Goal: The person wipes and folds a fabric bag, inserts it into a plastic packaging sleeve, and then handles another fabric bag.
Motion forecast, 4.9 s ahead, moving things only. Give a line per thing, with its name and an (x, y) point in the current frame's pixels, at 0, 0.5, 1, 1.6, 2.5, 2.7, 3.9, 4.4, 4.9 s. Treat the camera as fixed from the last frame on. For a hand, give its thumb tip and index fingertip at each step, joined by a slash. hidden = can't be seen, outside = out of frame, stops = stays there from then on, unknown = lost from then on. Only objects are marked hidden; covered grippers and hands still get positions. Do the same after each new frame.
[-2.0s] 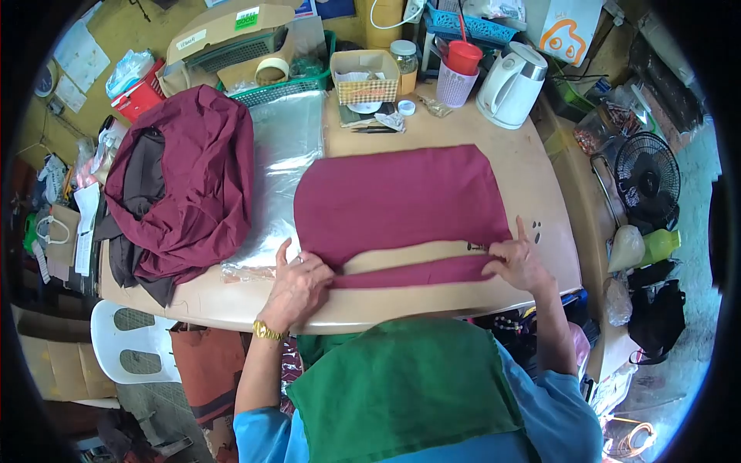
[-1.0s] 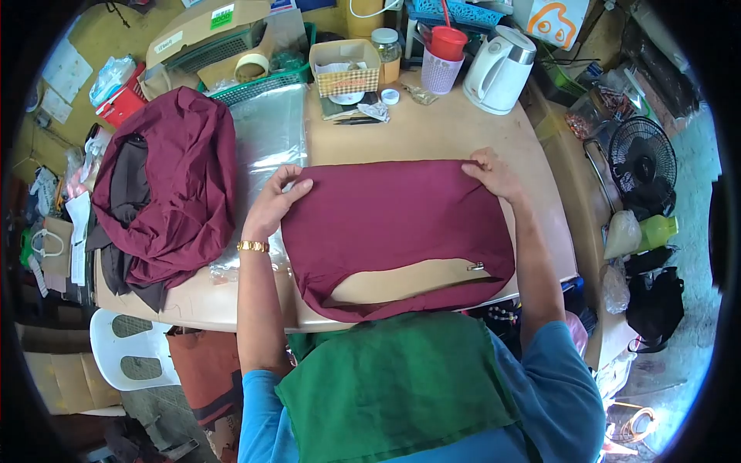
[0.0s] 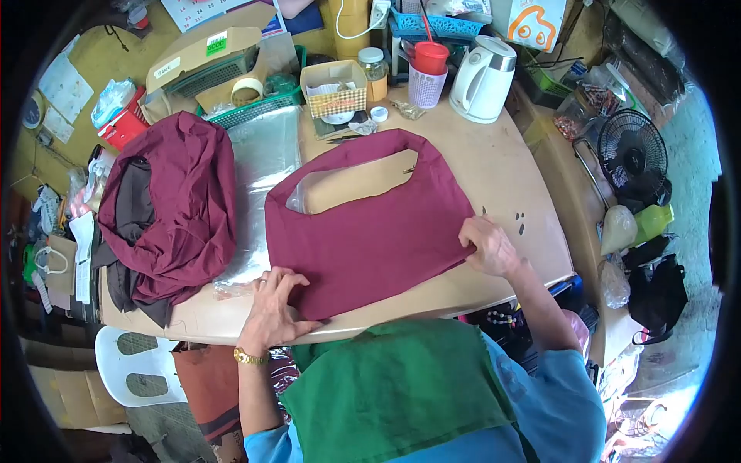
maroon fabric shoulder bag: (370, 245) (380, 233) (379, 232) (384, 258) (380, 243) (377, 240) (387, 221) stops
left hand: (306, 316)/(304, 280) (302, 292)/(304, 288) (356, 240)/(332, 206) (348, 212)/(341, 195) (362, 279)/(361, 253) (279, 271)/(283, 252) (260, 249)/(238, 226) (248, 246)/(243, 243) (234, 247)/(228, 230)
right hand: (470, 245)/(476, 240) (471, 255)/(473, 254) (402, 238)/(414, 197) (399, 215)/(413, 180) (408, 262)/(409, 221) (413, 256)/(413, 217) (226, 276)/(226, 270) (262, 335)/(262, 328) (262, 279)/(246, 256)

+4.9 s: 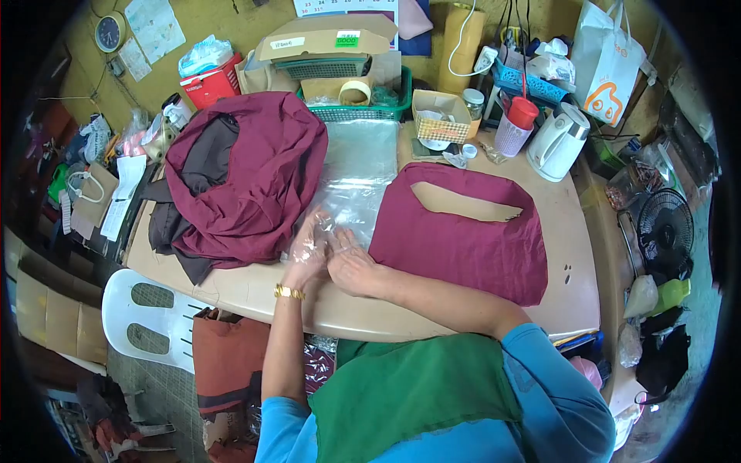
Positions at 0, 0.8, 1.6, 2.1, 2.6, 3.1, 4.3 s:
clear plastic packaging sleeve: (347, 203) (332, 226) (266, 300) (228, 354) (381, 294) (436, 292) (447, 278)
left hand: (324, 231)/(322, 214) (287, 277)/(297, 271) (193, 354)/(189, 337) (311, 336)/(310, 341) (457, 300)/(448, 304) (464, 248)/(446, 249) (391, 235)/(402, 242)
right hand: (339, 269)/(328, 244) (309, 265)/(308, 236) (299, 271)/(296, 277) (310, 307)/(312, 321) (463, 255)/(457, 259) (480, 252)/(479, 254) (541, 227)/(538, 237)

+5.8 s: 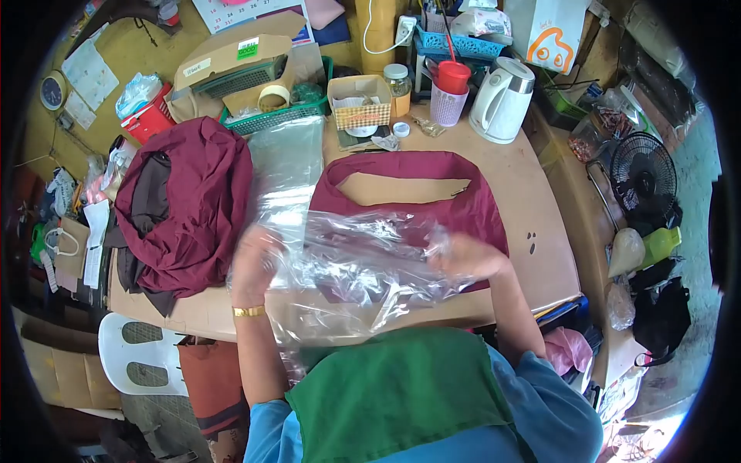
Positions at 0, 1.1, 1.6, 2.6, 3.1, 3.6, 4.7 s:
maroon fabric shoulder bag: (405, 222) (405, 222) (405, 222) (411, 240) (422, 246) (422, 247) (407, 269)
clear plastic packaging sleeve: (359, 266) (372, 259) (376, 259) (332, 172) (368, 169) (402, 168) (296, 251)
left hand: (259, 228)/(270, 232) (271, 269)/(284, 271) (244, 281)/(268, 272) (367, 237)/(335, 206) (418, 262)/(385, 219) (390, 303)/(372, 246) (242, 306)/(217, 288)
right hand: (465, 207)/(445, 227) (486, 218)/(462, 220) (492, 235)/(471, 246) (425, 277)/(434, 239) (483, 296)/(467, 277) (444, 218)/(433, 202) (414, 247)/(405, 207)

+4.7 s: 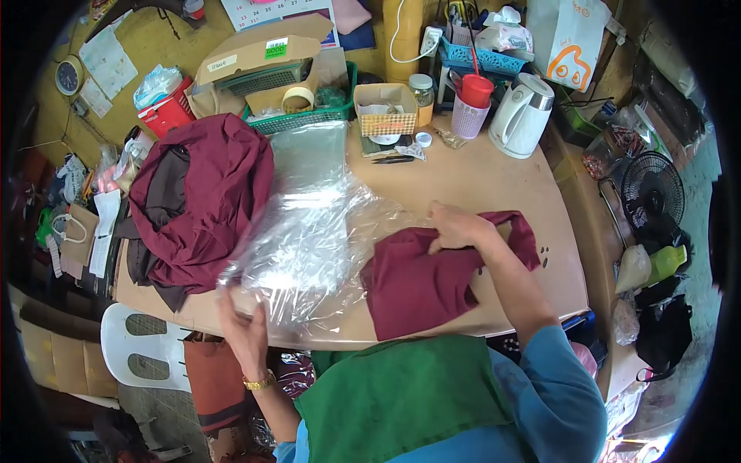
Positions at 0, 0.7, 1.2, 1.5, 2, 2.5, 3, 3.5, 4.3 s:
maroon fabric shoulder bag: (426, 278) (522, 228) (435, 240) (416, 171) (385, 188) (436, 189) (449, 238) (433, 281) (451, 224)
clear plastic packaging sleeve: (318, 255) (376, 183) (427, 145) (427, 192) (402, 203) (432, 189) (452, 245) (450, 263) (450, 242)
left hand: (260, 306)/(235, 287) (307, 228)/(291, 168) (374, 222)/(404, 169) (432, 286)/(472, 257) (460, 280)/(498, 261) (381, 254)/(380, 251) (461, 302)/(452, 238) (490, 221)/(465, 183) (418, 298)/(435, 280)
right hand: (433, 256)/(426, 216) (544, 250)/(545, 236) (457, 251)/(460, 237) (436, 168)/(453, 140) (406, 181)/(407, 171) (463, 169)/(466, 168) (464, 221)/(457, 205) (421, 273)/(407, 244) (426, 261)/(415, 234)

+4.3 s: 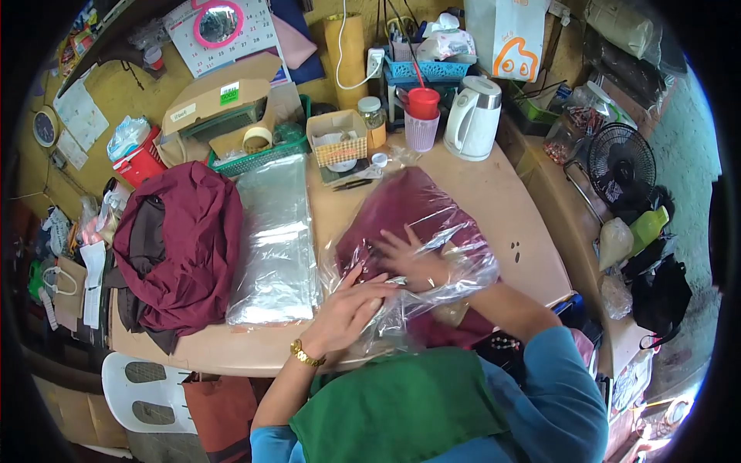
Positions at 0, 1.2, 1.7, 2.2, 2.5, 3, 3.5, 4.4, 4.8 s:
maroon fabric shoulder bag: (411, 237) (415, 276) (412, 268) (406, 262) (402, 256) (390, 273) (390, 277) (297, 260) (308, 283)
clear plastic packaging sleeve: (411, 255) (431, 275) (444, 268) (433, 268) (428, 265) (423, 270) (424, 271) (352, 242) (370, 268)
left hand: (382, 312)/(396, 293) (350, 283)/(337, 271) (347, 307)/(331, 281) (338, 316)/(326, 278) (341, 304)/(317, 274) (329, 309)/(308, 284) (328, 281)/(313, 259) (274, 314)/(263, 299) (284, 317)/(263, 296)
right hand: (395, 276)/(381, 252) (376, 262)/(370, 241) (375, 230)/(380, 194) (359, 328)/(337, 306) (355, 292)/(344, 268) (371, 226)/(371, 194) (369, 249)/(361, 214) (477, 229)/(474, 230) (472, 203)/(477, 210)

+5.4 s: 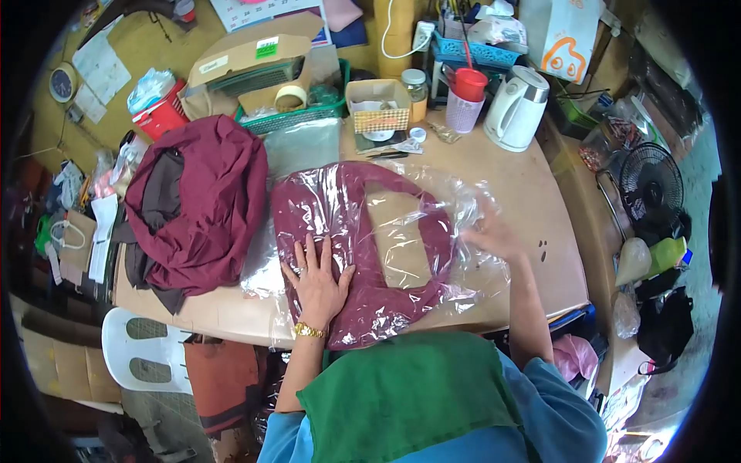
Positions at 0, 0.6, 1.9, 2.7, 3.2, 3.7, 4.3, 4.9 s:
maroon fabric shoulder bag: (336, 249) (345, 242) (308, 263) (335, 270) (323, 267) (329, 266) (348, 285) (332, 252)
clear plastic packaging sleeve: (382, 249) (374, 212) (367, 257) (373, 262) (357, 250) (367, 248) (378, 254) (364, 254)
left hand: (350, 267)/(324, 238) (371, 273)/(344, 227) (279, 271)/(259, 230) (298, 207)/(288, 213) (247, 201)/(239, 204) (233, 197)/(221, 191) (321, 143)/(304, 125) (410, 214)/(383, 140)
right hand: (481, 206)/(486, 186) (392, 161)/(353, 142) (453, 226)/(454, 224) (504, 243)/(504, 239) (484, 219)/(485, 214) (506, 180)/(504, 188) (507, 160)/(508, 156) (443, 178)/(446, 163)

